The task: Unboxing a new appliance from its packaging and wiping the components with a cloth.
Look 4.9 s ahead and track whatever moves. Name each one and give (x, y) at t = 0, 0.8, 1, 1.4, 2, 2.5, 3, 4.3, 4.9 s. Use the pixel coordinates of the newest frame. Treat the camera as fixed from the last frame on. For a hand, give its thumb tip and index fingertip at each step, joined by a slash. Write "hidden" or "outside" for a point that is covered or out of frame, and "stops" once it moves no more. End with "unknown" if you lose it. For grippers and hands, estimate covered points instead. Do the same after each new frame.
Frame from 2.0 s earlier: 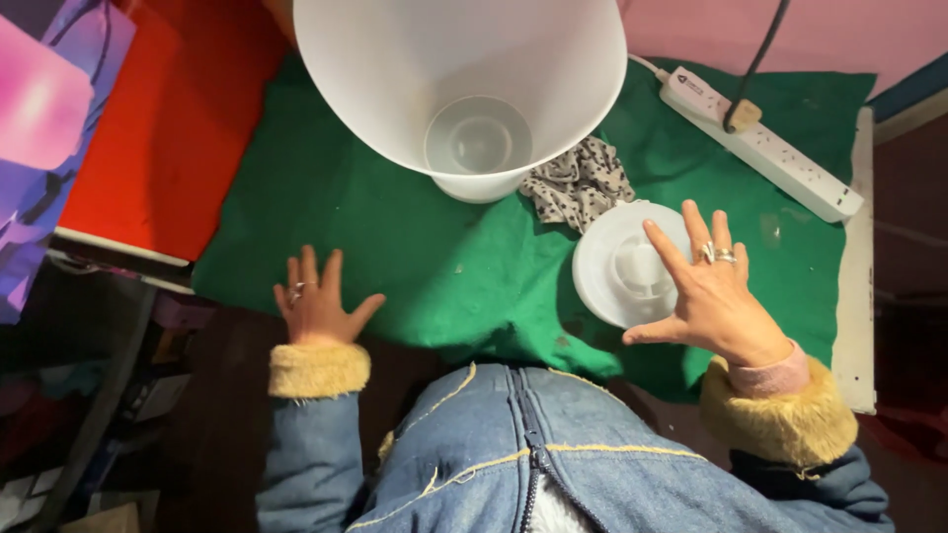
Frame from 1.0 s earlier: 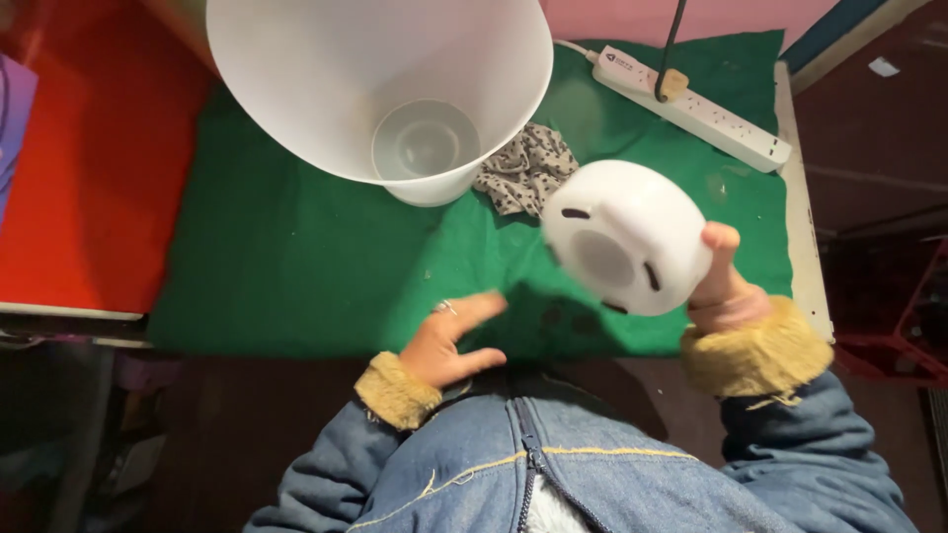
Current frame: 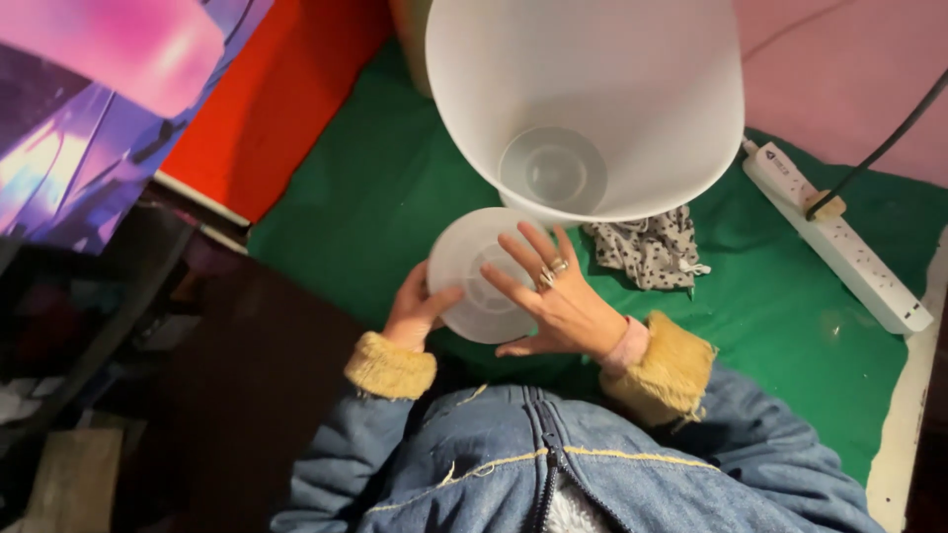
large white plastic cone-shaped container: (581, 104) (579, 88) (524, 176) (484, 204) (487, 206) (506, 198) (506, 198) (479, 213) (472, 218)
round white plastic base: (492, 275) (371, 185) (295, 138) stops
grey cloth with black spots: (646, 247) (646, 247) (646, 247) (646, 247) (707, 108) (723, 84) (756, 66) (339, 192) (366, 74)
left hand: (457, 292)/(450, 258) (350, 220)/(340, 203) (319, 223)/(295, 186) (341, 266)/(319, 191) (327, 262)/(271, 169) (430, 267)/(415, 207) (396, 245)/(311, 149) (333, 242)/(277, 141) (336, 246)/(269, 153)
right hand: (500, 350)/(486, 268) (623, 232)/(624, 226) (640, 306)/(638, 303) (647, 271)/(650, 186) (733, 124)/(752, 110) (773, 111)/(747, 39) (749, 68)/(764, 51) (392, 194)/(360, 187) (416, 84)/(397, 29)

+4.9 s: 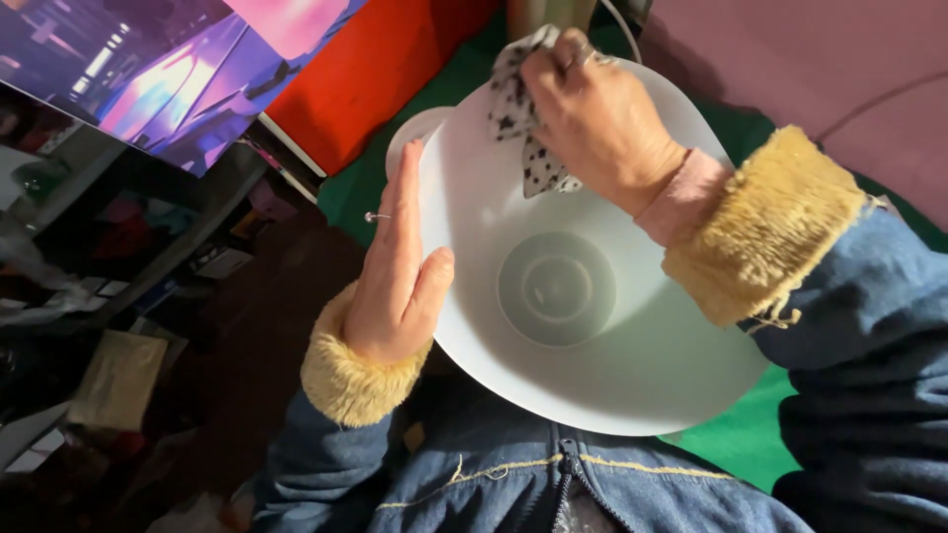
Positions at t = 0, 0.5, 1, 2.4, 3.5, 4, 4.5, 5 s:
large white plastic cone-shaped container: (581, 259) (585, 263) (582, 280) (577, 254) stops
grey cloth with black spots: (524, 107) (504, 110) (504, 261) (561, 156) (561, 174) (559, 174) (563, 174) (560, 151)
left hand: (440, 253)/(408, 155) (447, 247)/(418, 156) (445, 247)/(419, 155) (468, 255)/(444, 162) (489, 269)/(448, 167) (492, 270)/(445, 166) (495, 271)/(445, 166) (466, 258)/(433, 167)
right hand: (544, 119)/(543, 67) (534, 118)/(521, 100) (505, 248)/(496, 240) (538, 115)/(558, 98) (528, 97)/(544, 75) (521, 100)/(540, 67) (529, 93)/(543, 72) (535, 106)/(546, 100)

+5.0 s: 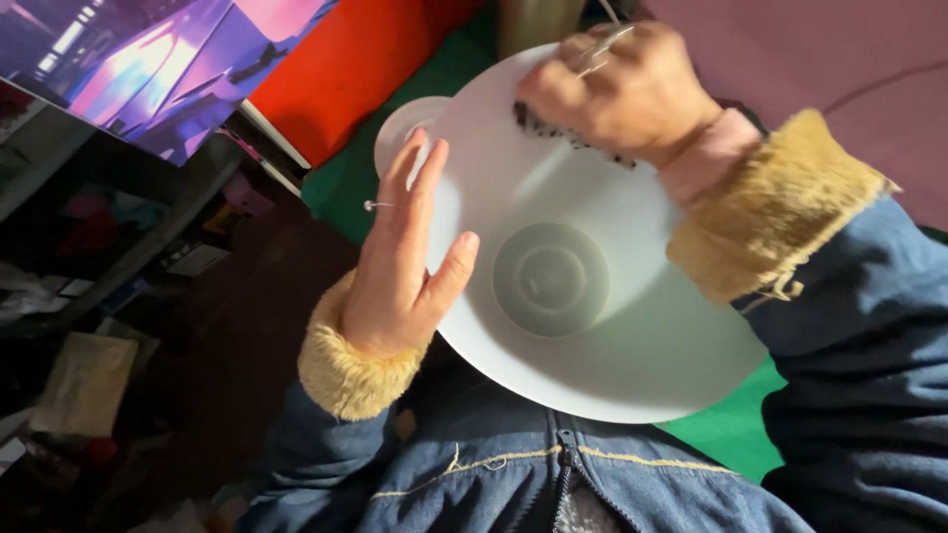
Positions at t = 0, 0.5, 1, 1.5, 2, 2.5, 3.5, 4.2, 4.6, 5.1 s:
large white plastic cone-shaped container: (585, 241) (591, 245) (598, 253) (580, 256) (575, 211) (577, 189) (568, 197) (557, 214) stops
grey cloth with black spots: (563, 130) (604, 126) (710, 188) (763, 247) (759, 315) (712, 297) (696, 316) (685, 316) (692, 324) (694, 326)
left hand: (469, 239)/(436, 145) (468, 235)/(441, 141) (453, 237)/(422, 144) (452, 341)/(411, 239) (439, 105)/(450, 73) (438, 100)/(439, 39) (436, 76)/(442, 43) (548, 117)/(605, 8) (546, 106)/(598, 9) (554, 106)/(604, 8)
right hand: (538, 84)/(551, 77) (539, 188)/(531, 190) (661, 163)/(685, 97) (735, 195)/(715, 175) (721, 290)/(753, 262) (704, 272)/(708, 248) (686, 301)/(693, 268) (672, 307)/(681, 271) (679, 317)/(687, 278) (681, 319)/(686, 279)

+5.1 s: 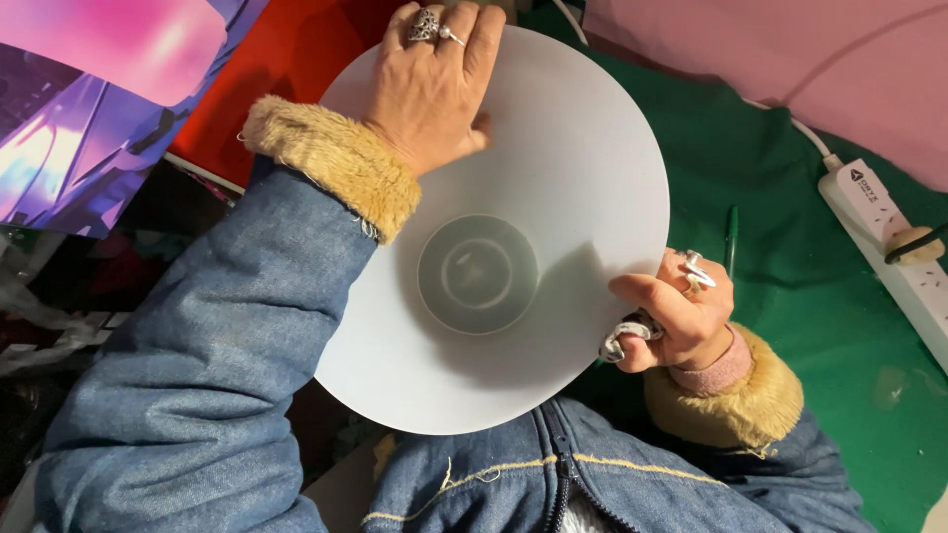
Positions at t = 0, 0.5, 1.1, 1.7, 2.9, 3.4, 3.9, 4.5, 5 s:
left hand: (476, 107)/(486, 1) (478, 114)/outside (476, 133)/outside (477, 138)/(492, 17) (475, 136)/(491, 16) (496, 130)/(485, 14) stops

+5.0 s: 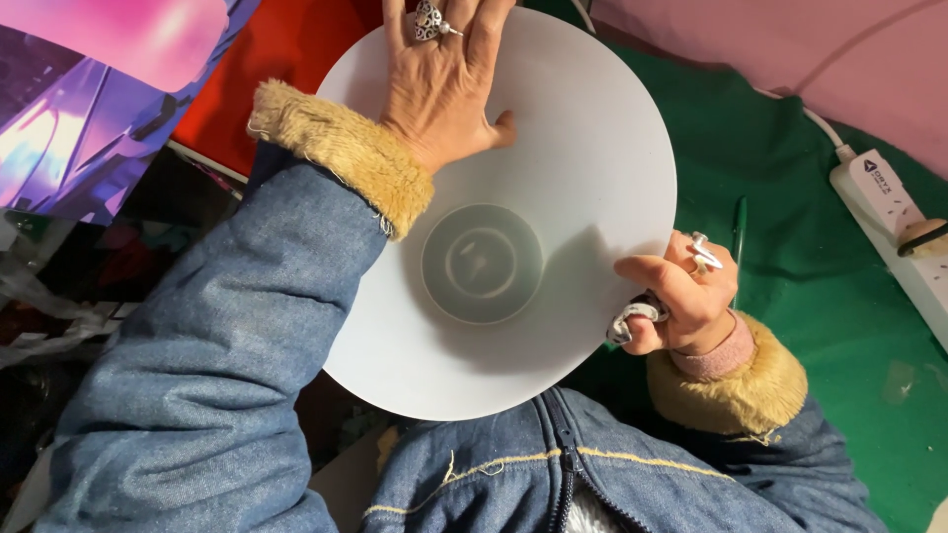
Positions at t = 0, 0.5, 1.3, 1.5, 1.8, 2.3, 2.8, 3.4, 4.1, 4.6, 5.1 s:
left hand: (499, 109)/outside (510, 106)/outside (492, 88)/outside (450, 69)/(491, 0) (488, 96)/outside (493, 97)/outside (493, 96)/outside (547, 127)/(549, 7) (539, 127)/(541, 24) (542, 124)/(541, 24) (546, 136)/(546, 21)

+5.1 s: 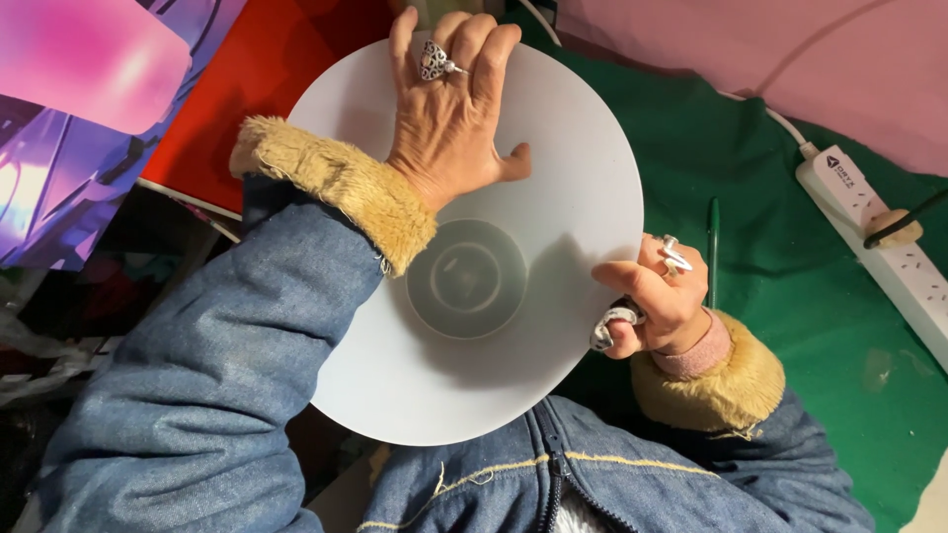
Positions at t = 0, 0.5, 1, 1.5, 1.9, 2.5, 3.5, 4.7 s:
grey cloth with black spots: (616, 318) (618, 320) (618, 320) (617, 317) (617, 318) (616, 319) hidden (667, 234)
left hand: (520, 141)/(509, 30) (513, 133)/(507, 38) (521, 146)/(509, 33) (512, 149)/(504, 33) (518, 160)/(502, 35) (503, 143)/(504, 33) (521, 172)/(504, 19) (531, 172)/(511, 32)
right hand: (600, 324)/(601, 267) (604, 322)/(603, 267) (605, 323)/(603, 268) (602, 319)/(602, 267) (604, 320)/(602, 268) (602, 318)/(600, 269) (606, 124)/(616, 18) (574, 385)/(571, 316)

